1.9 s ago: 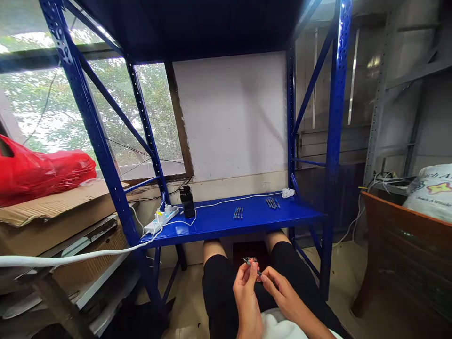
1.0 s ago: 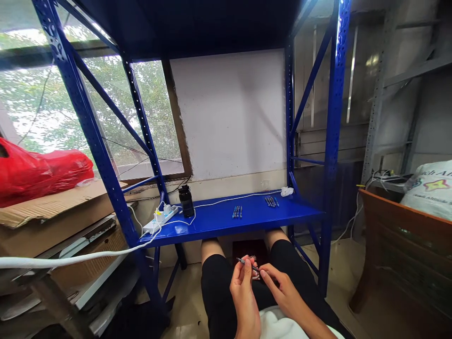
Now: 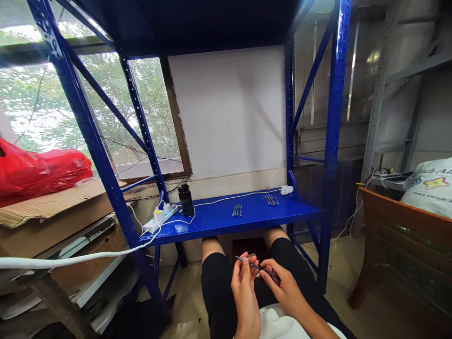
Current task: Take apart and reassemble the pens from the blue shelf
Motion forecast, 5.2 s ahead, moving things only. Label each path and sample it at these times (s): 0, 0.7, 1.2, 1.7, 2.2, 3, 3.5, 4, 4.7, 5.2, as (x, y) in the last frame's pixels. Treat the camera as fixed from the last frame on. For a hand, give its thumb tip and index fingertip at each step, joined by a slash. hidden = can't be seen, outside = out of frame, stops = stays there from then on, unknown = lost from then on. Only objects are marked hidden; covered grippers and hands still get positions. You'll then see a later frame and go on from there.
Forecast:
dark pen with clear barrel: (254, 266) (258, 265) (258, 264) (256, 264) (255, 265) (254, 265) (254, 264) (253, 265) (260, 242) (249, 204)
left hand: (245, 260)/(247, 255) (262, 262)/(264, 259) (260, 261)/(263, 258) (259, 262)/(257, 255) (256, 261)/(255, 255) (251, 261)/(251, 254) (251, 261)/(251, 254) (249, 261)/(251, 255) (254, 261)/(260, 254) (262, 264)/(269, 264)
right hand: (261, 272)/(259, 269) (263, 271)/(261, 273) (263, 269)/(264, 277) (264, 270)/(265, 281) (263, 271)/(262, 277) (264, 269)/(263, 279) (265, 268)/(263, 282) (264, 270)/(263, 281) (275, 223)/(272, 228) (275, 187)/(274, 200)

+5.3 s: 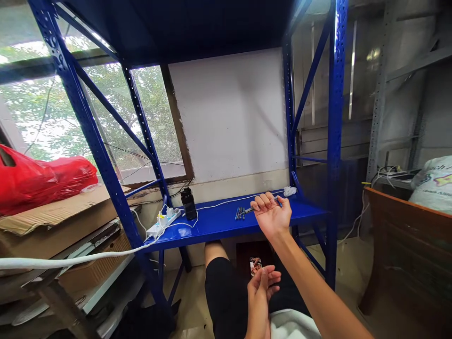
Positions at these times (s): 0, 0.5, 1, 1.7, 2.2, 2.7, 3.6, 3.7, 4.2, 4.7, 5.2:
dark pen with clear barrel: (270, 202) (270, 202) (270, 202) (270, 202) (266, 206) (255, 188) (262, 273) (262, 274) (260, 274) stops
left hand: (265, 269)/(274, 269) (266, 268)/(274, 268) (267, 268)/(276, 269) (265, 271)/(275, 274) (267, 273)/(277, 277) (272, 274)/(281, 278) (255, 264)/(263, 261) (256, 264)/(262, 262) (256, 266)/(261, 263) (257, 268)/(260, 265) (257, 268)/(260, 269)
right hand: (277, 192)/(277, 205) (272, 196)/(274, 208) (255, 207)/(251, 210) (258, 210)/(261, 205) (266, 209)/(269, 206) (261, 194)/(261, 192) (271, 276)/(272, 294) (270, 277)/(271, 293) (267, 277)/(268, 295) (266, 284)/(264, 293) (266, 283)/(266, 294)

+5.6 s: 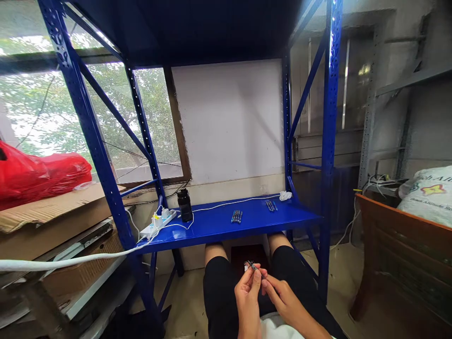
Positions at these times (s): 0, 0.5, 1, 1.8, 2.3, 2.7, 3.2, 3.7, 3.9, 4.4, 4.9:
dark pen with clear barrel: (258, 272) (257, 273) (259, 273) (257, 272) (258, 272) (258, 273) (258, 272) (252, 271) (248, 271) (255, 271) (246, 270)
left hand: (259, 271)/(260, 265) (258, 271)/(257, 263) (259, 271)/(259, 266) (259, 271)/(258, 268) (260, 271)/(258, 269) (260, 271)/(259, 269) (259, 271)/(258, 268) (248, 269)/(247, 265) (240, 268)/(238, 263) (250, 269)/(252, 265) (246, 269)/(241, 264)
right hand: (262, 282)/(262, 296) (261, 282)/(262, 296) (263, 281)/(263, 294) (263, 281)/(265, 290) (264, 281)/(265, 289) (264, 278)/(263, 290) (264, 279)/(265, 287) (263, 279)/(259, 280) (263, 279)/(259, 279) (263, 279)/(258, 278) (262, 280)/(262, 285)

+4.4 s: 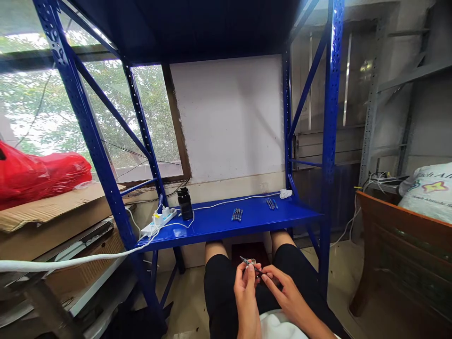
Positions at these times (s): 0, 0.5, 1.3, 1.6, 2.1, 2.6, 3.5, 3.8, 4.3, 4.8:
left hand: (250, 267)/(252, 263) (246, 266)/(241, 261) (255, 267)/(252, 263) (260, 268)/(259, 263) stops
right hand: (263, 276)/(258, 275) (262, 278)/(262, 282) (263, 277)/(258, 273) (263, 275)/(260, 274) (265, 276)/(264, 278) (264, 277)/(264, 280) (265, 277)/(260, 282) (264, 277)/(265, 284) stops

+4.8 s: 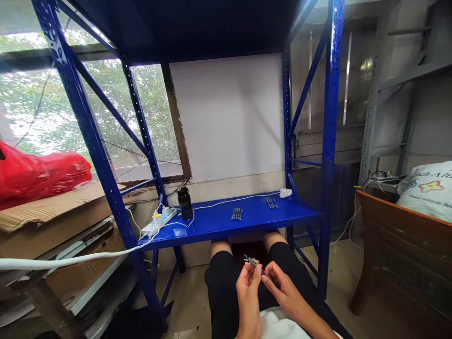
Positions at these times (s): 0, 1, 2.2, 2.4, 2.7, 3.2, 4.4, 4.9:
right hand: (263, 276)/(265, 281) (265, 275)/(267, 285) (264, 277)/(264, 282) (264, 277)/(263, 282) (263, 277)/(262, 282) (263, 276)/(264, 284) (263, 278)/(263, 288) (264, 276)/(265, 293)

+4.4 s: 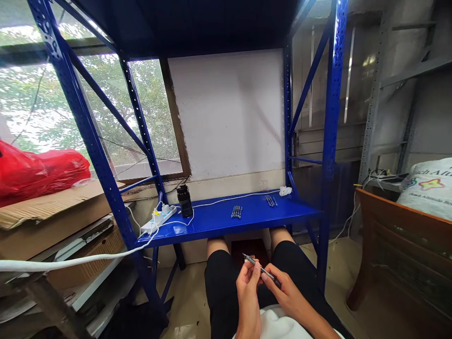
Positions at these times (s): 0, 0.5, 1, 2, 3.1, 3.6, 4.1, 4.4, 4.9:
right hand: (263, 276)/(263, 285) (264, 274)/(265, 290) (266, 271)/(267, 283) (263, 271)/(264, 275) (265, 271)/(264, 280) (260, 277)/(262, 289) (260, 278)/(262, 290) (261, 276)/(261, 285) (261, 276)/(261, 285)

